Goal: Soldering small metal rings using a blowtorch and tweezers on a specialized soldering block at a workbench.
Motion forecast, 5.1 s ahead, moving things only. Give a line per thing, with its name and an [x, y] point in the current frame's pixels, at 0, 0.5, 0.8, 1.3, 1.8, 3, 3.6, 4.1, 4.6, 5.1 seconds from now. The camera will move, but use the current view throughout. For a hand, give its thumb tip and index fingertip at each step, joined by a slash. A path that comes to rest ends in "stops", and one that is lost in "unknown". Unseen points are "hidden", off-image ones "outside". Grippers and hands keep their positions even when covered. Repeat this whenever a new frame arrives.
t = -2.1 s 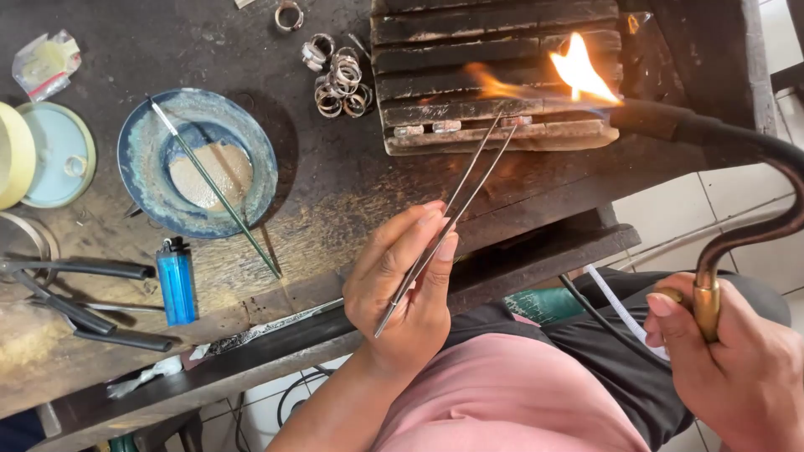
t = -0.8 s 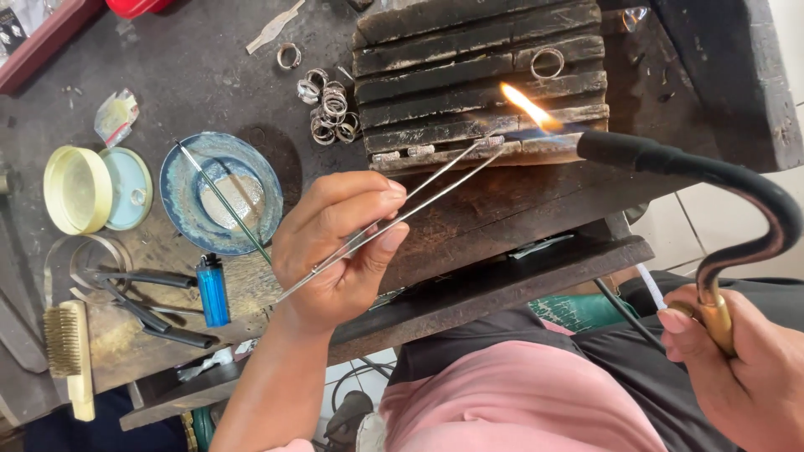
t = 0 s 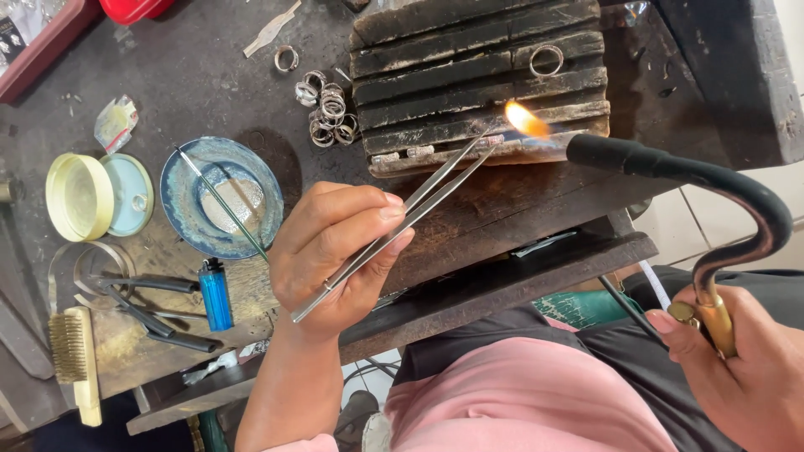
curved-neck blowtorch with brass handle: [746, 191] [725, 194] [725, 194] [738, 194] [757, 188] [733, 199] [738, 201] [736, 199] [741, 199] [771, 187]
left hand: [405, 232]/[397, 218] [412, 226]/[404, 212] [410, 227]/[402, 212] [402, 227]/[395, 213] [398, 230]/[392, 216] [401, 229]/[392, 216] [399, 234]/[391, 221] [406, 234]/[399, 220] [409, 231]/[402, 217] [402, 250]/[393, 238]
right hand: [666, 317]/[682, 317] [664, 318]/[670, 321] [664, 319]/[668, 318] [678, 320]/[679, 316] [681, 321]/[684, 321] [672, 325]/[676, 318] [675, 328]/[678, 319] [679, 328]/[678, 320] [676, 327]/[678, 320] [688, 323]/[690, 321]

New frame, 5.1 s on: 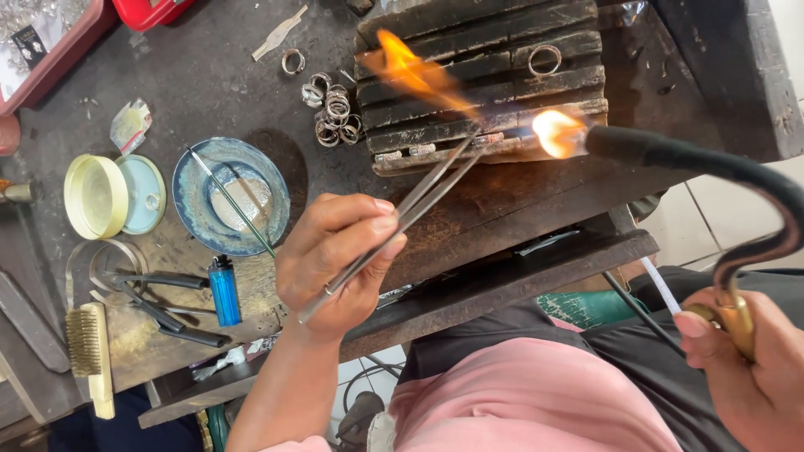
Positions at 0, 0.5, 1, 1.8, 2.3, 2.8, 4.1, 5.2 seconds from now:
metal tweezers: [392, 234] [392, 223] [396, 225] [424, 252] [446, 261] [454, 248] [459, 241] [434, 247]
curved-neck blowtorch with brass handle: [769, 181] [771, 184] [741, 195] [770, 160] [765, 169] [745, 181] [754, 183] [784, 153]
left hand: [400, 239]/[390, 227] [400, 227]/[393, 221] [408, 226]/[402, 216] [425, 270]/[418, 254] [442, 271]/[445, 274] [445, 262]/[456, 265] [448, 255]/[459, 256] [434, 263]/[431, 264]
right hand: [688, 317]/[690, 315] [690, 322]/[691, 322] [674, 325]/[680, 317] [685, 311]/[686, 327] [676, 317]/[678, 323] [661, 319]/[664, 320] [668, 312]/[669, 326] [728, 321]/[736, 326]

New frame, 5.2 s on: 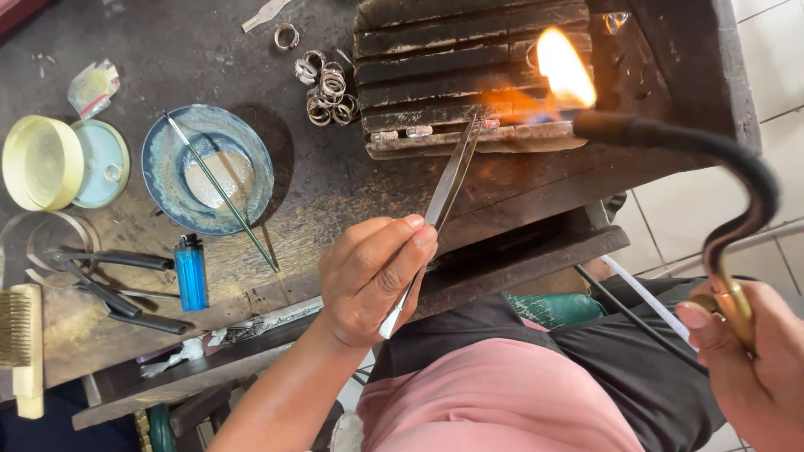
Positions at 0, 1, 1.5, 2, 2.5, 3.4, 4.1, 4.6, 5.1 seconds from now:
curved-neck blowtorch with brass handle: [740, 158] [724, 161] [704, 172] [656, 177] [718, 173] [724, 179] [725, 185] [722, 192] [728, 188]
left hand: [429, 240]/[429, 237] [435, 238]/[439, 235] [436, 238]/[439, 231] [436, 242]/[441, 235] [425, 243]/[429, 243] [427, 238]/[446, 233] stops
right hand: [690, 309]/[695, 315] [665, 313]/[660, 319] [665, 318]/[671, 320] [647, 322]/[677, 343] [653, 316]/[652, 322] [645, 309]/[647, 319] stops

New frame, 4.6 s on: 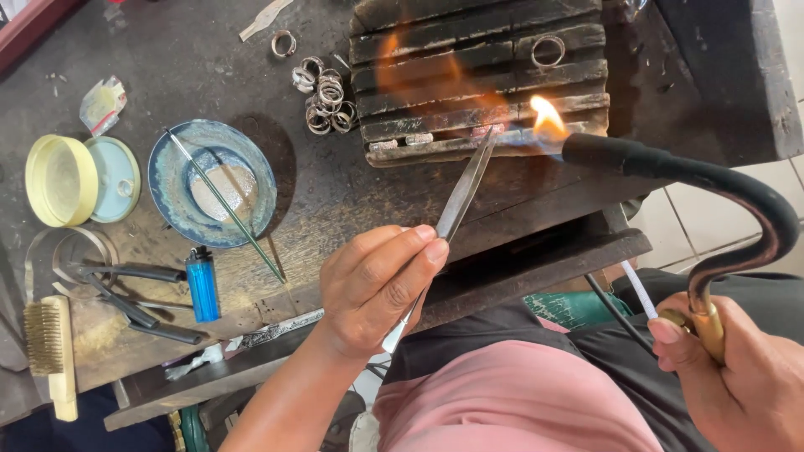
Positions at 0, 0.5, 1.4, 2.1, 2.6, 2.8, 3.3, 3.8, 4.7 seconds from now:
metal tweezers: [441, 239] [442, 236] [443, 235] [443, 234] [442, 235] [443, 234] [442, 235] [424, 236] [433, 229]
curved-neck blowtorch with brass handle: [756, 192] [763, 189] [746, 187] [743, 189] [746, 191] [745, 191] [751, 195] [777, 105] [764, 167]
left hand: [432, 252]/[442, 251] [429, 251]/[440, 249] [431, 250]/[442, 249] [435, 247]/[442, 247] [431, 249]/[442, 247] [431, 248]/[441, 244] [430, 250]/[439, 246] [420, 252]/[417, 246] [433, 254]/[424, 238]
right hand: [667, 324]/[669, 337] [670, 320]/[669, 331] [664, 318]/[665, 330] [662, 318]/[664, 326] [664, 318]/[665, 325] [664, 318]/[665, 324] [664, 319]/[664, 324] [711, 311]/[702, 304] [660, 302]/[661, 307]

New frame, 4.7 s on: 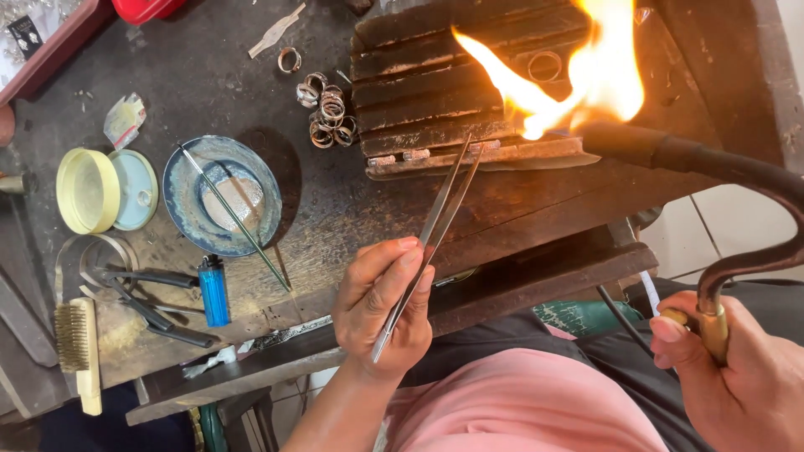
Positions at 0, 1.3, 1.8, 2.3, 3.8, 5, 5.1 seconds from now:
curved-neck blowtorch with brass handle: [779, 181] [761, 182] [754, 183] [740, 217] [765, 213] [740, 219] [741, 220]
right hand: [666, 320]/[669, 324] [661, 320]/[661, 325] [657, 322]/[664, 320] [659, 333]/[659, 323] [662, 332]/[671, 343] [661, 335]/[665, 337] [660, 335]/[665, 337]

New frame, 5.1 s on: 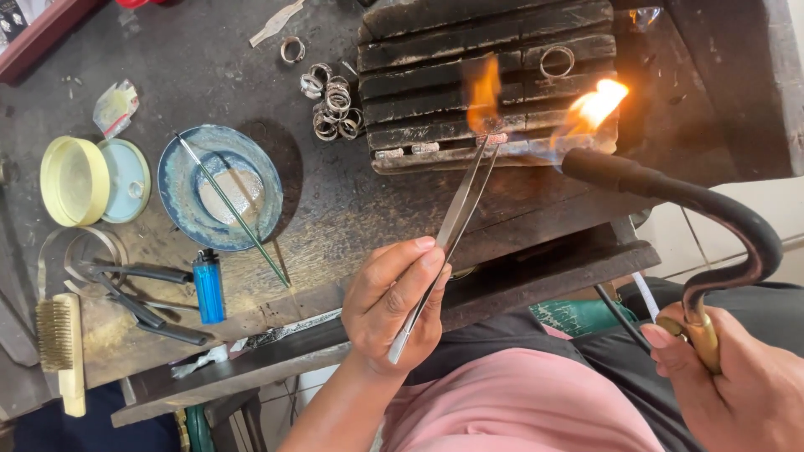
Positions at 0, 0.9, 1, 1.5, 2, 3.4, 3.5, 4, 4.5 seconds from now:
curved-neck blowtorch with brass handle: [742, 218] [785, 160] [774, 203] [755, 213] [758, 211] [759, 206] [758, 207] [751, 211] [752, 214]
right hand: [662, 331]/[665, 334] [693, 323]/[693, 329] [675, 327]/[678, 336] [664, 332]/[666, 333] [663, 330]/[669, 335] [666, 331]/[671, 337] [666, 332]/[671, 341] [661, 332]/[663, 340] [662, 332]/[663, 341]

